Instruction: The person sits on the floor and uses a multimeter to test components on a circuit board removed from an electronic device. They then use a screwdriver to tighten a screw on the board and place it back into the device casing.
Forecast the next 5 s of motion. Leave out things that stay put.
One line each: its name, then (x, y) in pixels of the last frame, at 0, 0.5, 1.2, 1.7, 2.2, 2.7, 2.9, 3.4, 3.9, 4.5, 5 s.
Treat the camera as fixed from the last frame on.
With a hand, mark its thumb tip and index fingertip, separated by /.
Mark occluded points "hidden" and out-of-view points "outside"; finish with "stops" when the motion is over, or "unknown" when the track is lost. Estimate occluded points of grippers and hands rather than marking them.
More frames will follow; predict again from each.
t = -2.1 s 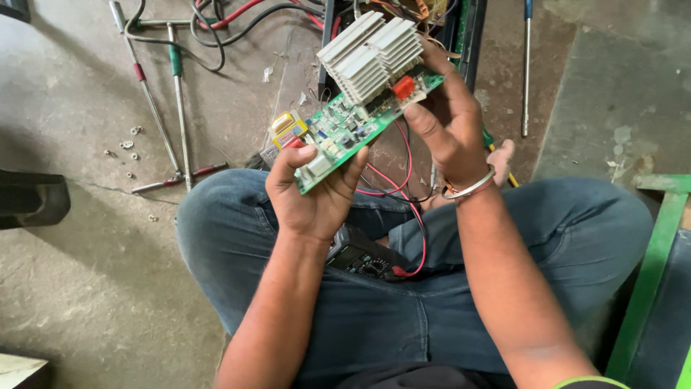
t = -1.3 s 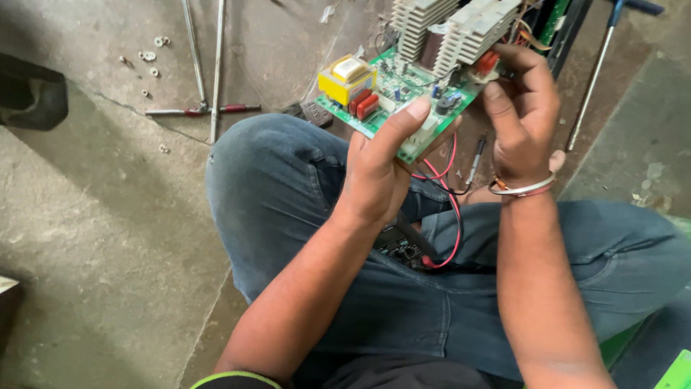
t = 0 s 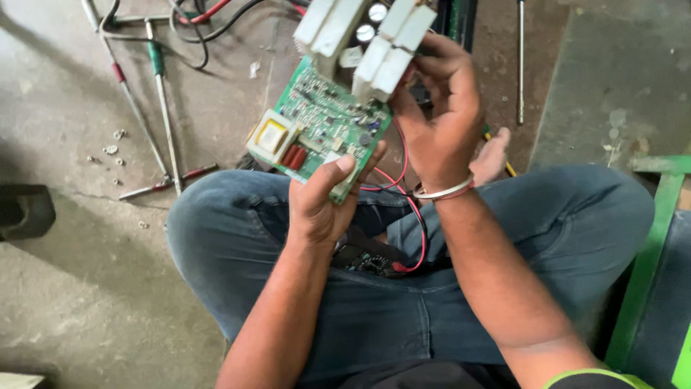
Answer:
green circuit board with heatsinks: (341, 91) (345, 94) (336, 101) (334, 102) (335, 103) (329, 104) (329, 104) (343, 104) (343, 105) (345, 105) (337, 93)
orange blade fuse: (389, 81) (407, 79) (396, 72) (391, 72) (387, 73) (382, 73) (382, 73) hidden hidden hidden (395, 67)
left hand: (345, 161)/(339, 119) (346, 157)/(334, 123) (346, 154)/(330, 120) (354, 155)/(332, 120) (357, 155)/(337, 121) (348, 153)/(327, 118) (351, 153)/(329, 120) (362, 159)/(352, 132) (360, 158)/(349, 133) (362, 161)/(342, 130) (346, 157)/(333, 121)
right hand: (389, 85)/(417, 62) (390, 86)/(413, 72) (382, 82)/(412, 32) (384, 75)/(398, 42) (388, 74)/(396, 49) (388, 77)/(391, 52) (378, 86)/(392, 55) (385, 88)/(407, 62) (384, 91)/(411, 68) (376, 90)/(411, 71) (396, 99)/(396, 54)

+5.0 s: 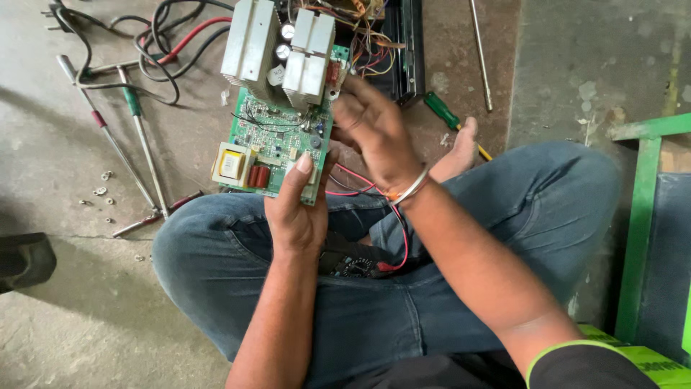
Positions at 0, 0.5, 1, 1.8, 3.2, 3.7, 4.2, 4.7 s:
green circuit board with heatsinks: (283, 106) (380, 77) (360, 160) (340, 137) (343, 138) (341, 133) (349, 134) (333, 131)
orange blade fuse: (335, 73) (348, 103) (366, 140) (340, 142) (341, 144) (349, 144) (353, 154) (339, 152)
left hand: (303, 163)/(288, 132) (347, 231)/(269, 118) (382, 196)/(337, 117) (342, 153)/(308, 133) (351, 157)/(311, 133) (345, 158)/(316, 136) (350, 163)/(320, 141) (343, 162)/(305, 143)
right hand: (336, 103)/(333, 62) (439, 72)/(440, 39) (375, 126)/(357, 116) (326, 166)/(349, 129) (333, 160)/(348, 131) (342, 169)/(362, 134) (337, 186)/(365, 143) (317, 196)/(373, 142)

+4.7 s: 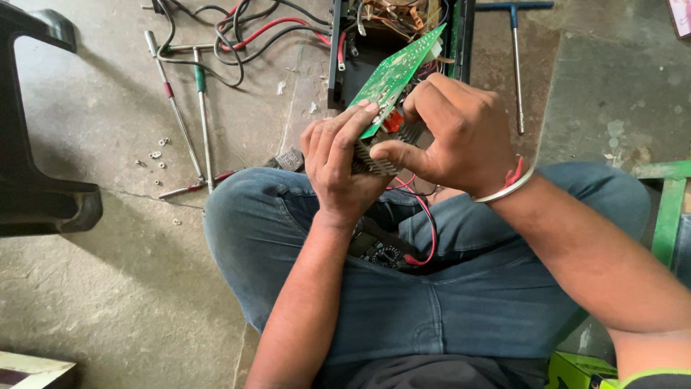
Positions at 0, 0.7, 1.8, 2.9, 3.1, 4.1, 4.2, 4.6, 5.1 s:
green circuit board with heatsinks: (391, 103) (398, 104) (393, 109) (397, 113) (396, 113) (394, 100) (394, 100) (343, 93) (352, 96)
orange blade fuse: (393, 121) (392, 126) (387, 121) (396, 125) (396, 126) (396, 119) (397, 122) (390, 136) (422, 121)
left hand: (392, 134)/(368, 107) (386, 131)/(369, 107) (389, 135)/(363, 105) (400, 142)/(372, 110) (403, 145)/(371, 111) (389, 131)/(370, 110) (386, 133)/(370, 111) (372, 124)/(310, 95) (368, 154)/(296, 105)
right hand: (370, 154)/(421, 118) (369, 152)/(416, 132) (379, 141)/(405, 112) (384, 135)/(403, 114) (386, 133)/(403, 115) (385, 137)/(404, 114) (386, 140)/(407, 115) (380, 151)/(396, 132) (420, 137)/(421, 107)

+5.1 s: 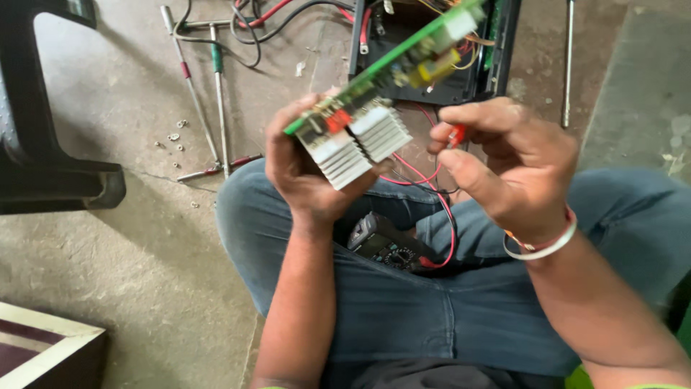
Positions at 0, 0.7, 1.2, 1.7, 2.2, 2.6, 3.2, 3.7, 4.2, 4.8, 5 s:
green circuit board with heatsinks: (376, 99) (416, 128) (421, 132) (432, 157) (437, 162) (443, 160) (427, 142) (423, 142) (427, 146) (418, 145) (412, 147)
orange blade fuse: (457, 135) hidden hidden hidden hidden hidden (476, 132) (460, 113) (445, 114) (427, 122) (426, 128)
left hand: (390, 167)/(311, 108) (421, 184)/(376, 125) (424, 196)/(380, 124) (419, 222)/(384, 136) (417, 225)/(389, 134) (404, 219)/(393, 130) (425, 191)/(400, 111) (432, 174)/(406, 108) (441, 175)/(414, 110) (442, 169)/(410, 110) (447, 173)/(405, 111)
right hand: (453, 155)/(458, 118) (433, 188)/(435, 171) (447, 156)/(450, 148) (444, 185)/(449, 169) (442, 194)/(451, 176) (434, 224)/(445, 197) (473, 134)/(481, 108) (469, 117)/(467, 96) (452, 113)/(453, 98) (439, 122)/(437, 109) (439, 131)/(435, 121)

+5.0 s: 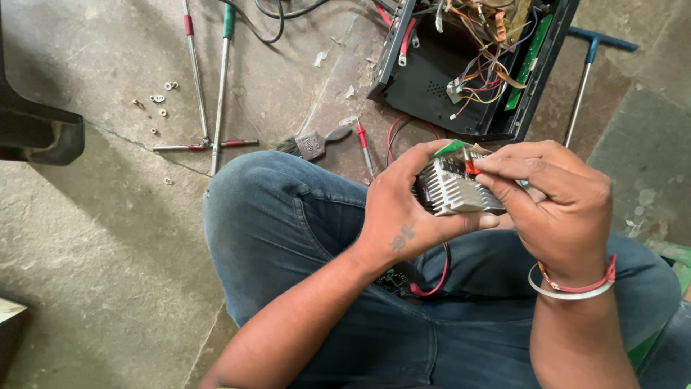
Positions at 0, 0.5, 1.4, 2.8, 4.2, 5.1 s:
green circuit board with heatsinks: (456, 184) (459, 188) (458, 189) (460, 198) (462, 201) (459, 194)
orange blade fuse: (474, 168) (483, 174) (478, 176) (486, 185) (477, 187) (476, 177)
left hand: (490, 221)/(455, 144) (488, 232)/(456, 147) (481, 229)/(455, 147) (474, 244)/(462, 161) (476, 242)/(460, 162) (468, 230)/(450, 155)
right hand: (486, 174)/(488, 164) (483, 184)/(487, 147) (481, 180)/(485, 148) (482, 191)/(493, 154) (477, 201)/(487, 159) (471, 185)/(483, 155)

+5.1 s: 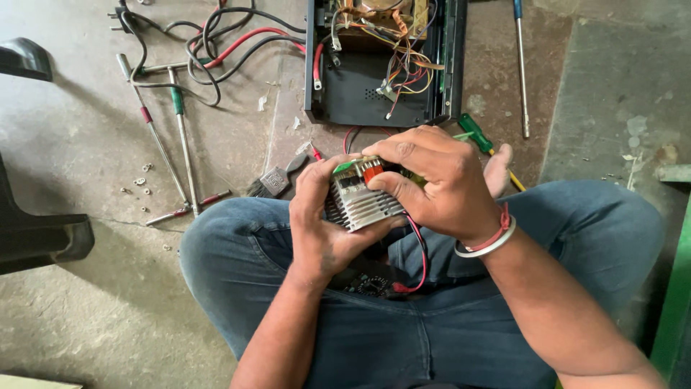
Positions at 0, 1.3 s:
left hand: (401, 220)/(351, 160) (403, 243)/(350, 168)

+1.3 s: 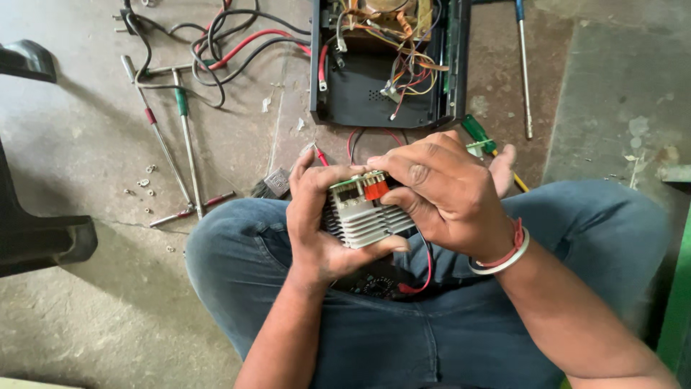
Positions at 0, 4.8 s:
green circuit board with heatsinks: (373, 205) (367, 160)
orange blade fuse: (377, 190) (318, 150)
left hand: (409, 248)/(355, 173) (315, 180)/(309, 141)

